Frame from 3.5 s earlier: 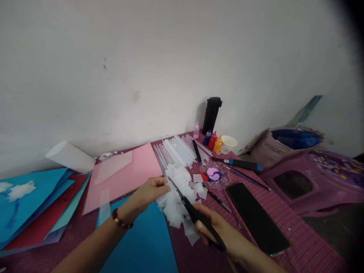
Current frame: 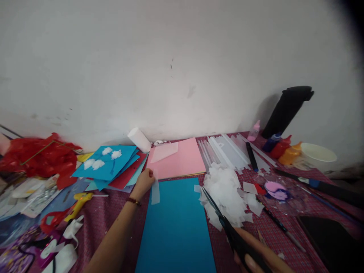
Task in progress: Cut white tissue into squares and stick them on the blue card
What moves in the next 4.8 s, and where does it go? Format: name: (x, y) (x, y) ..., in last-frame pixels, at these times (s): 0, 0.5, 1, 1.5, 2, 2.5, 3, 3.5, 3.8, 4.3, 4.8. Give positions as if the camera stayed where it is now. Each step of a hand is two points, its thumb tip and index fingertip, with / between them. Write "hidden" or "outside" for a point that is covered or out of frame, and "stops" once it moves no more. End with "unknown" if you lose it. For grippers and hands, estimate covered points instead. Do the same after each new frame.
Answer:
black-handled scissors: hidden hidden hidden (240, 243) (237, 227) (238, 229) (246, 230) (245, 217) (249, 216) (242, 220) (245, 215)
narrow white tissue strip: (155, 191) (156, 199) (171, 182) (205, 207) (206, 208) (212, 204) (227, 204) (226, 198) (227, 195) (229, 187) (229, 186)
left hand: (151, 177)/(153, 175) (158, 181)/(156, 178) (168, 176)/(170, 178) (208, 199)/(204, 206) (207, 196)/(205, 205) (212, 193)/(199, 198) (226, 196)/(216, 198) (214, 189)/(207, 191) (214, 186)/(207, 189) (214, 183)/(209, 187) (220, 180)/(215, 189)

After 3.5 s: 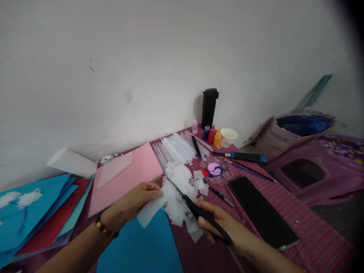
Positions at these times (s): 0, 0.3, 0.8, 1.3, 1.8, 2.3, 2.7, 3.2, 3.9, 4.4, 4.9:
narrow white tissue strip: (152, 208) (155, 205) (160, 195) (160, 194) (157, 181) (163, 190) (166, 187) (163, 184) hidden hidden hidden
white tissue sheet: (115, 168) (115, 168) (115, 168) (115, 168) (115, 168) (115, 168) (115, 168) (115, 168) (115, 168) (116, 162) (117, 258)
left hand: (165, 192)/(160, 197) (165, 189)/(160, 195) (164, 187)/(161, 192) (168, 181)/(167, 192) (160, 180)/(154, 190) (171, 187)/(167, 194) (169, 190)/(165, 194) (163, 186)/(159, 190) (165, 186)/(166, 181) (117, 168)/(117, 168) (85, 239)/(117, 229)
right hand: (198, 219)/(188, 214) (200, 218)/(188, 209) (198, 231)/(183, 214) (198, 220)/(186, 212) (201, 224)/(186, 210) (201, 224)/(186, 216) (199, 217)/(188, 212) (199, 226)/(185, 215) (203, 219)/(191, 209) unknown

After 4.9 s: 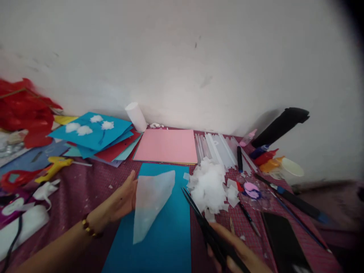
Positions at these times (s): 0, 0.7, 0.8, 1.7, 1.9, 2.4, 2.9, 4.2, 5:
black-handled scissors: hidden (198, 252) (203, 258) (216, 251) (213, 252) (217, 254) stops
white tissue sheet: (151, 199) (143, 217) (136, 225) (123, 243) (125, 244) (125, 240) (129, 259) (134, 240) (123, 251)
left hand: (141, 172)/(156, 180) (130, 211)/(138, 200) (117, 224)/(126, 213) (100, 262)/(109, 265) (99, 268)/(109, 268) (100, 268)/(111, 259) outside (112, 254)/(121, 243) (103, 252)/(112, 242)

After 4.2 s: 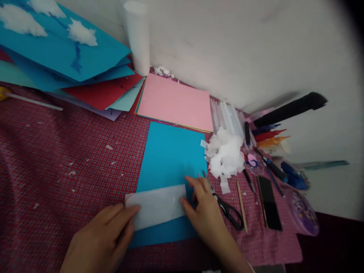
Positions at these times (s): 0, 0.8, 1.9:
black-handled scissors: (223, 205) (223, 205) (209, 195)
white tissue sheet: (158, 206) (152, 217) (177, 145)
left hand: (133, 222)/(138, 208) (126, 226)/(134, 213) (174, 149)/(175, 146)
right hand: (186, 197)/(183, 177) (184, 199)/(179, 202) (228, 229)/(220, 204)

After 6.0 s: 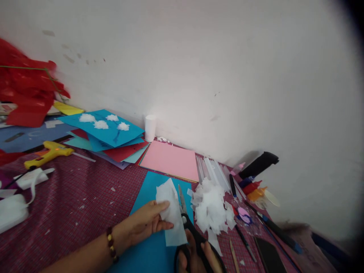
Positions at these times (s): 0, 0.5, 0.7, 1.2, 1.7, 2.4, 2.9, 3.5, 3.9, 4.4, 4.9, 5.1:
black-handled scissors: (189, 227) (191, 225) (192, 224) (194, 221) (190, 227) (184, 228) (181, 227) stops
white tissue sheet: (172, 212) (171, 213) (172, 218) (170, 213) (152, 197) (147, 197) (145, 202) (152, 248) outside outside outside outside
left hand: (171, 203)/(171, 206) (174, 206)/(175, 211) (177, 213)/(180, 222) (173, 215)/(171, 217) (151, 193)/(149, 194) (127, 218)/(143, 214) (136, 210)/(136, 213) outside outside outside outside outside/(117, 271)

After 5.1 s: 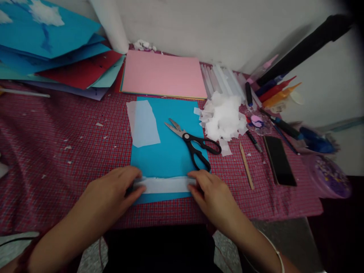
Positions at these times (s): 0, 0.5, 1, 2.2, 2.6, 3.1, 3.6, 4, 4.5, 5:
black-handled scissors: (192, 141) (192, 141) (192, 141) (192, 141) (192, 141) (192, 141) (188, 144) (190, 144) outside (171, 264)
white tissue sheet: (165, 184) (163, 185) (167, 198) (197, 251) (192, 252) (165, 272) (79, 199) (66, 187) (91, 170) (100, 170)
left hand: (143, 185)/(139, 183) (143, 184)/(151, 171) (144, 193)/(150, 198) (158, 262)/(144, 261) (153, 261)/(148, 253) outside/(157, 254) (86, 187)/(73, 188) (81, 183)/(64, 186) (101, 168)/(94, 167) (109, 170)/(102, 168)
right hand: (192, 184)/(187, 178) (193, 182)/(187, 181) (198, 197)/(189, 200) outside/(194, 257) outside/(186, 251) outside/(154, 260) (200, 162)/(192, 147) (200, 164)/(195, 143) unknown

